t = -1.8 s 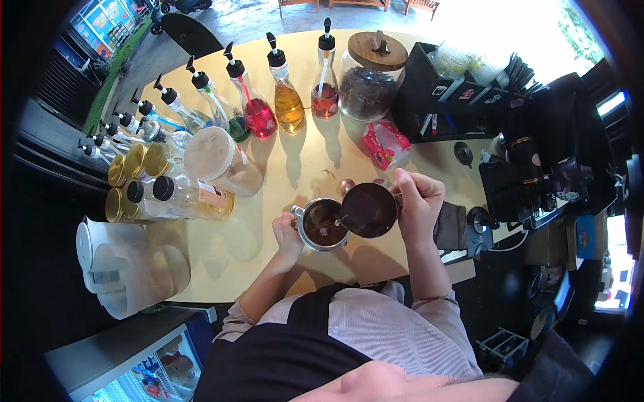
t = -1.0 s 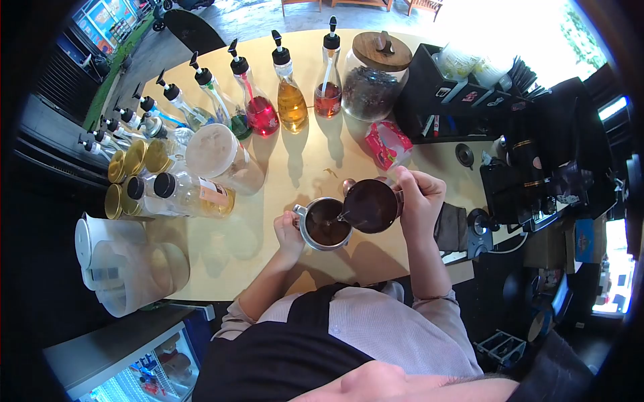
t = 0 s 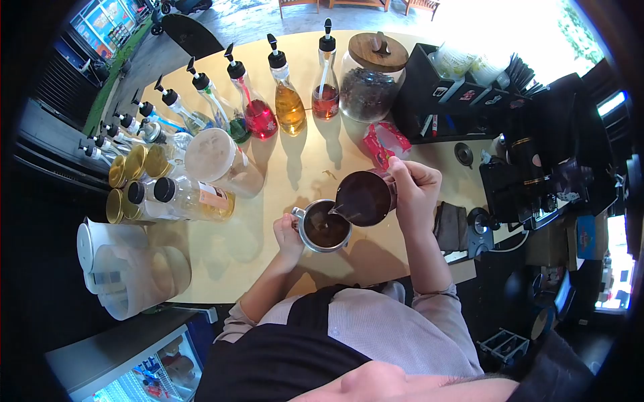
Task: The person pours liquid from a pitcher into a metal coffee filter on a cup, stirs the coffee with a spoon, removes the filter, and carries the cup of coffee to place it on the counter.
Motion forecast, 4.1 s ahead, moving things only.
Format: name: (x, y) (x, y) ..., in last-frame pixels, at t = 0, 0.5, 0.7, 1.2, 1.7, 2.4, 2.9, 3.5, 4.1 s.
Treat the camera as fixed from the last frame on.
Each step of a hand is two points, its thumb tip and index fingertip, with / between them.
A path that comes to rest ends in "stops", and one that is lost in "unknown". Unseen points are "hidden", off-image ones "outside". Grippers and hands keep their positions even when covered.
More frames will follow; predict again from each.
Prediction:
small steel pitcher: (364, 198) (371, 200) (383, 196) (386, 191) stops
long metal spoon: (347, 189) (347, 189) (347, 189) (347, 189) (347, 189) (374, 215) (373, 218) (356, 223) (357, 227)
right hand: (394, 155)/(391, 181) (398, 163)/(393, 183) (407, 169)/(405, 184) (410, 177)/(409, 194) (365, 234)/(369, 226) (377, 215)/(376, 213) (396, 215)/(387, 208) (359, 227)/(364, 219) (361, 241)/(361, 230)

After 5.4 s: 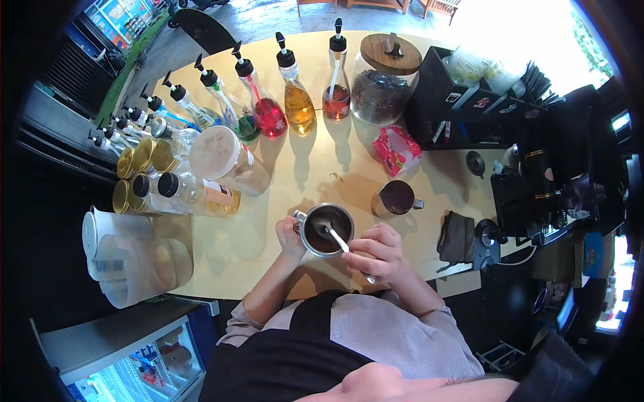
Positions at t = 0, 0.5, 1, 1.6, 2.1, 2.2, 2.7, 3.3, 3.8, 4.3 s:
long metal spoon: (343, 245) (361, 235) (356, 235) (355, 233) (360, 233) (356, 234) (359, 235) (359, 238) (351, 243) (341, 251)
left hand: (306, 219)/(307, 218) (286, 214)/(307, 217) (285, 214)/(306, 218) (291, 214)/(306, 215) (296, 216)/(306, 217) (304, 218)/(307, 217) (286, 214)/(307, 217) stops
right hand: (343, 263)/(346, 253) (362, 248)/(365, 237) (363, 246)/(364, 236) (361, 245)/(362, 236) (359, 244)/(362, 235) (358, 246)/(360, 237) (358, 248)/(361, 239) (362, 252)/(360, 242) (349, 261)/(356, 249) (335, 270)/(342, 266)

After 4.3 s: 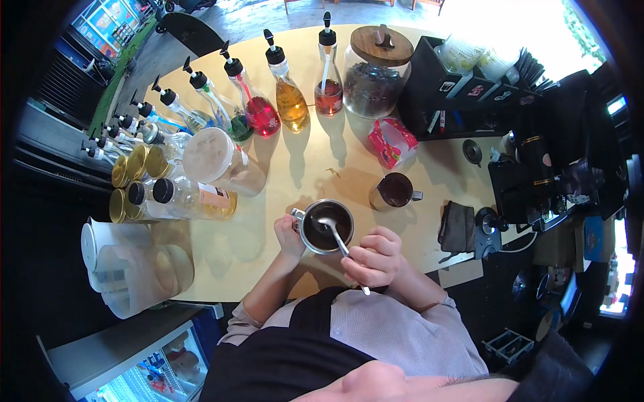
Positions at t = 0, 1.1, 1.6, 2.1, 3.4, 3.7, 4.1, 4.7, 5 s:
long metal spoon: (342, 247) (353, 234) (358, 231) stops
left hand: (286, 214)/(306, 214) (286, 213)/(307, 215) (287, 210)/(302, 224) (286, 213)/(307, 214) (285, 214)/(307, 213) (288, 214)/(306, 214) (287, 211)/(303, 223) (285, 214)/(307, 217) (285, 210)/(299, 226)
right hand: (337, 267)/(344, 263) (353, 248)/(357, 237) (352, 245)/(360, 233) (355, 245)/(360, 231) (363, 241)/(364, 228) stops

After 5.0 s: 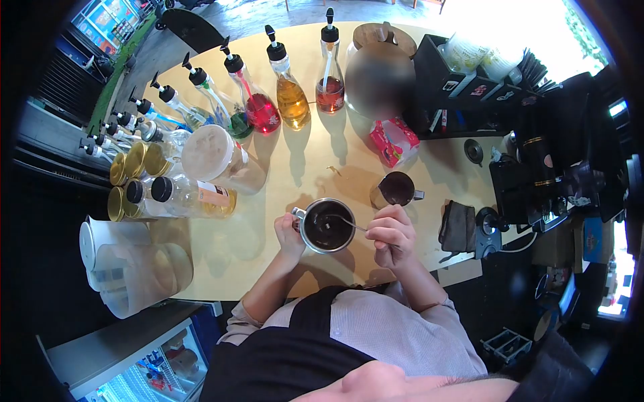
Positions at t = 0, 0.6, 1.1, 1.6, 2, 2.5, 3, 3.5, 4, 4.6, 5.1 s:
long metal spoon: (362, 229) (361, 233) (356, 226) (357, 216) (355, 222) (360, 230) (359, 235) (349, 239) stops
left hand: (286, 209)/(299, 225) (287, 210)/(305, 220) (286, 209)/(306, 216) (285, 210)/(300, 225) (288, 208)/(307, 220) (289, 204)/(308, 215) (286, 204)/(306, 217) (284, 207)/(294, 223) stops
right hand: (364, 242)/(366, 229) (361, 249)/(363, 236) (372, 235)/(366, 222) (369, 221)/(366, 213) (370, 219)/(366, 218) (373, 232)/(369, 229) (365, 240)/(368, 235) (349, 247)/(355, 239) stops

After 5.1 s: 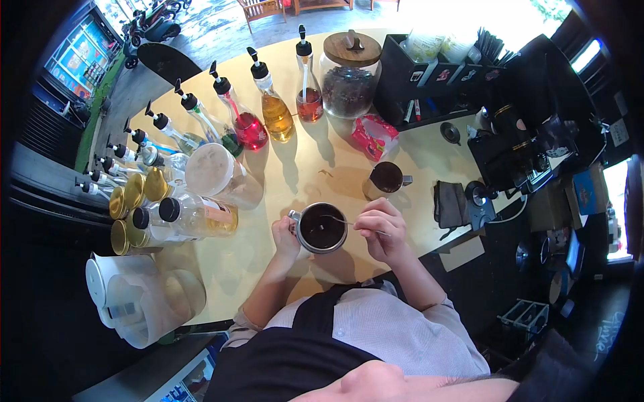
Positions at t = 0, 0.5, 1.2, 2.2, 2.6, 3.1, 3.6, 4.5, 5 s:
long metal spoon: (352, 223) (347, 228) (356, 228) (375, 224) (364, 214) (348, 217) (342, 208) stops
right hand: (355, 229)/(356, 221) (350, 237)/(352, 225) (354, 236)/(358, 227) (413, 237)/(403, 228) (375, 224)/(373, 216) (357, 236)/(351, 220) (360, 240)/(351, 214) (409, 166)/(403, 180) (415, 161)/(412, 179)

